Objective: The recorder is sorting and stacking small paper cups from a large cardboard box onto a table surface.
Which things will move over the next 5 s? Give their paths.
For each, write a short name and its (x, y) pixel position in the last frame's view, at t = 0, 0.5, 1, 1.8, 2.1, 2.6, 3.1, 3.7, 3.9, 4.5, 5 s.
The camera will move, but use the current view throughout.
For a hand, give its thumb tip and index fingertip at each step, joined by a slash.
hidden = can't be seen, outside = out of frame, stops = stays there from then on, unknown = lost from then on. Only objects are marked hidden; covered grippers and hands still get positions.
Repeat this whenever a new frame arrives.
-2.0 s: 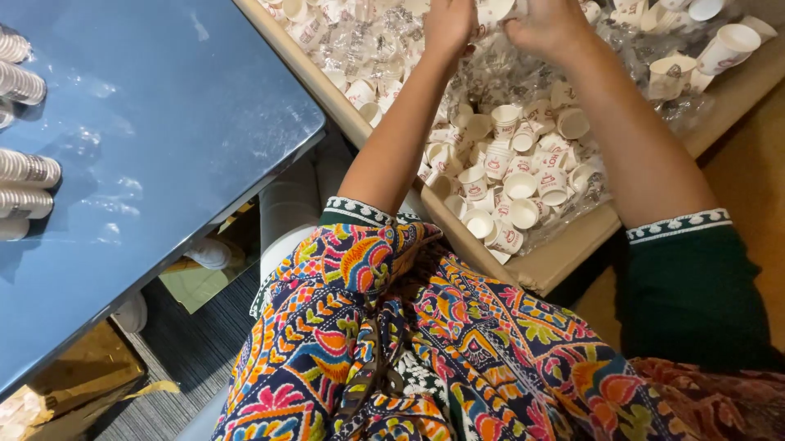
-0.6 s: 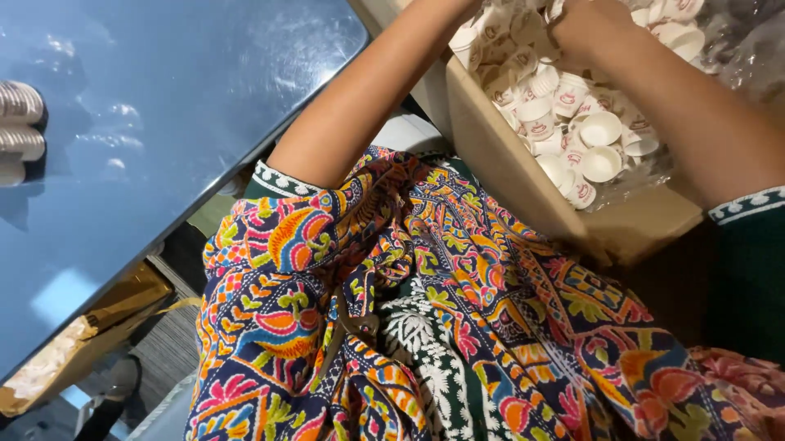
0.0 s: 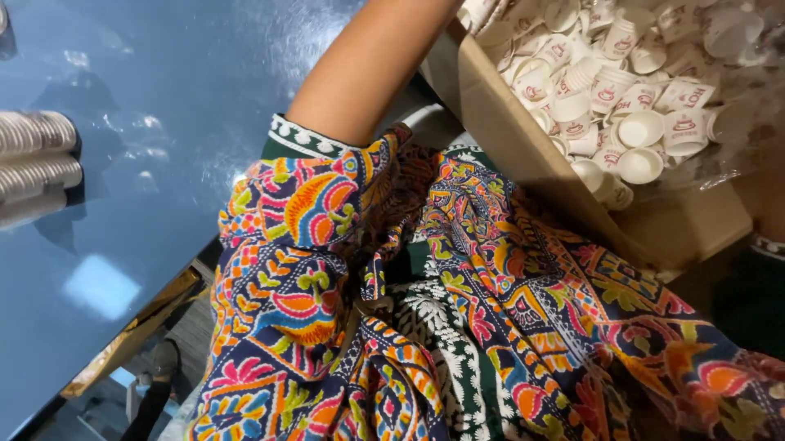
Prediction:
small white paper cup: hidden hidden hidden (594, 14) outside outside hidden hidden hidden hidden hidden
small white paper cup: hidden hidden hidden hidden hidden hidden hidden hidden (575, 5) outside outside

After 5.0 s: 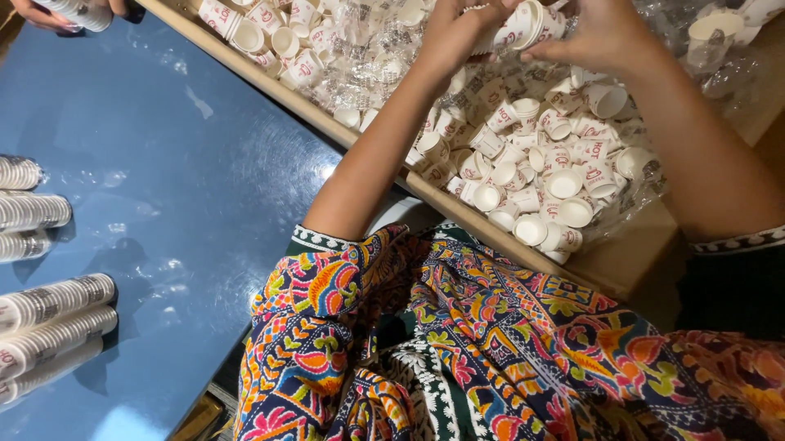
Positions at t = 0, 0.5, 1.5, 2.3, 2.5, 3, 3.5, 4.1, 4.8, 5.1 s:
stack of nested paper cups: (488, 22) (482, 17) (505, 18) (499, 15) (497, 15) (494, 20) (457, 5) outside outside (505, 11)
small white paper cup: (503, 118) (504, 119) (542, 23) hidden hidden hidden hidden hidden hidden hidden
small white paper cup: hidden hidden hidden hidden hidden hidden hidden hidden (528, 42) (562, 4)
left hand: (507, 5)/(508, 7) outside (513, 7)/(512, 17) (502, 20)/(500, 14) (509, 8)/(502, 12) (518, 25)/(500, 27) outside/(449, 8) outside outside outside
right hand: (525, 59)/(545, 2) (496, 122)/(489, 91) (544, 43)/(536, 3) (523, 45)/(523, 11) (498, 123)/(504, 104) (535, 36)/outside (483, 75)/(481, 48) (422, 149)/(422, 120) (528, 61)/(534, 17) outside

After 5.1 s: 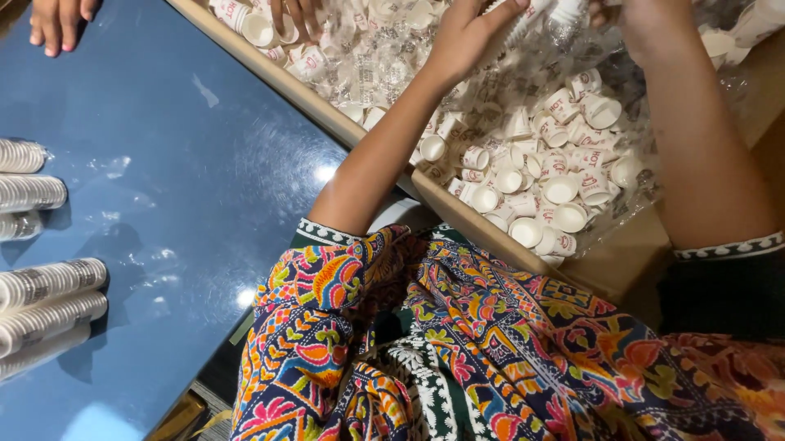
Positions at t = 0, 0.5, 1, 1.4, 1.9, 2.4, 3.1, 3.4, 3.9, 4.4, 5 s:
stack of nested paper cups: (513, 17) (522, 27) (473, 7) outside outside (533, 3) (514, 21) (493, 40) (475, 58) (480, 87) (462, 76)
small white paper cup: hidden hidden hidden hidden (528, 60) outside hidden hidden hidden hidden hidden
left hand: (520, 3)/outside (523, 7)/(513, 6) outside outside outside (538, 13)/(522, 6) (527, 5)/(511, 9) (511, 22)/(504, 16) (489, 45)/(486, 45) (498, 80)/(487, 70) (474, 59)/(477, 64)
right hand: outside outside (465, 139)/(476, 136) (467, 177)/(476, 167) (532, 64)/(535, 32) outside (557, 100)/(557, 83) (558, 96)/(549, 70) (536, 54)/(522, 11) (523, 35)/(528, 46) (526, 136)/(514, 109)

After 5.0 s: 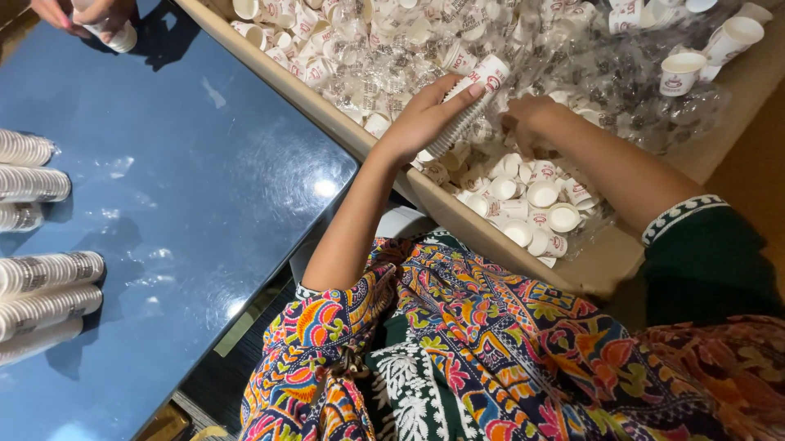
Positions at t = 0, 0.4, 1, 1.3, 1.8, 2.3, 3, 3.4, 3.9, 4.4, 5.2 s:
left hand: (479, 89)/(480, 92) (483, 94)/(484, 97) (469, 73)/(465, 84) (464, 70)/(469, 65) (472, 69)/(469, 64) (468, 77)/(465, 68) (472, 80)/(464, 76) (468, 78)/(463, 56) (460, 74)/(457, 57) (467, 75)/(462, 56) (475, 87)/(484, 70)
right hand: (524, 157)/(513, 131) (510, 100)/(517, 70) (522, 79)/(510, 33) (520, 81)/(494, 43) (503, 81)/(484, 49) (455, 161)/(465, 148) (501, 68)/(511, 49) (517, 65)/(511, 53) (509, 100)/(513, 78) (486, 149)/(496, 136) (493, 61)/(505, 54)

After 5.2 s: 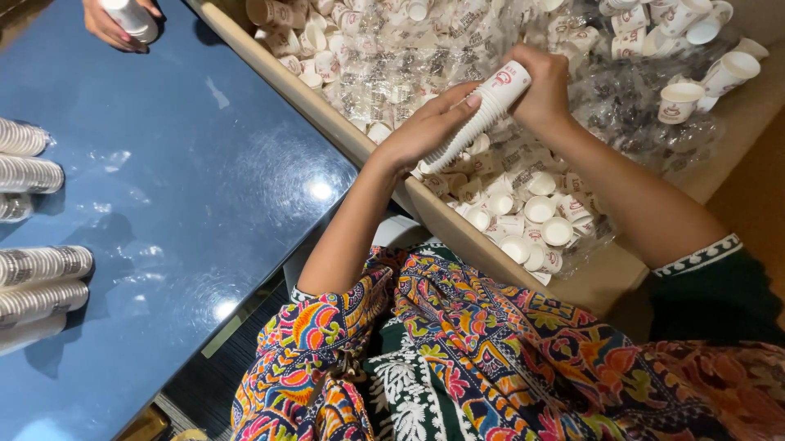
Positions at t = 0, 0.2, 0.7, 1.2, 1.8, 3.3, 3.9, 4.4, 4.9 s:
stack of nested paper cups: (478, 115) (474, 112) (478, 107) (478, 105) (474, 101) (463, 86) (465, 83) (444, 72) (455, 76)
clear plastic sleeve: (515, 71) (512, 63) (515, 57) (515, 55) (505, 58) (481, 44) (480, 46) (448, 50) (456, 59)
left hand: (477, 101)/(486, 86) (473, 98)/(480, 87) (470, 94)/(480, 77) (470, 95)/(480, 75) (472, 97)/(472, 103) (460, 83)/(457, 33) (456, 82)/(458, 49) (442, 71)/(435, 40) (421, 64)/(427, 49)
right hand: (495, 78)/(506, 72) (509, 62)/(518, 55) (506, 52)/(526, 58) (507, 50)/(530, 60) (519, 36)/(522, 34) (492, 71)/(503, 64) (499, 67)/(504, 67) (445, 138)/(460, 70) (469, 127)/(479, 49)

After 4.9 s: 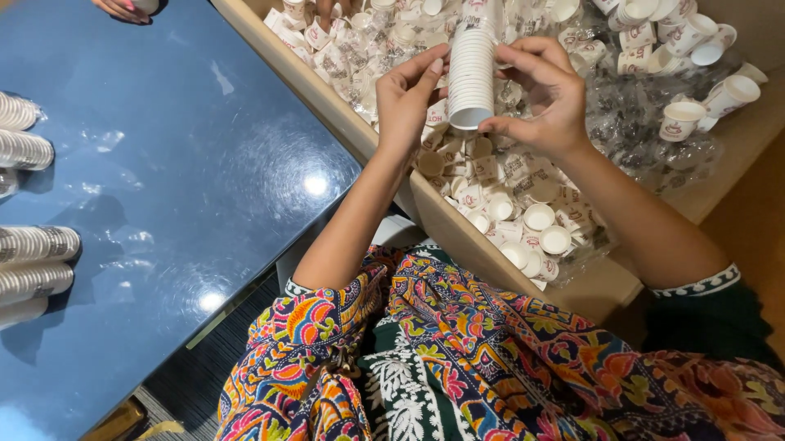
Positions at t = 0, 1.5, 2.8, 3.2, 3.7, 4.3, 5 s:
stack of nested paper cups: (472, 76) (484, 117) (478, 117) (480, 110) (487, 92) (481, 103) (272, 55)
clear plastic sleeve: (475, 59) (489, 108) (482, 115) (477, 108) (487, 92) (478, 103) (273, 58)
left hand: (438, 61)/(445, 47) (484, 111)/(464, 100) (463, 116)/(479, 96) (460, 97)/(460, 90) (469, 83)/(470, 56) (450, 63)/(444, 62) (327, 71)/(248, 55)
right hand: (484, 129)/(501, 51) (512, 97)/(526, 89) (502, 90)/(509, 67) (484, 148)/(473, 92) (479, 119)/(493, 80) (491, 115)/(490, 74) (520, 64)/(539, 23)

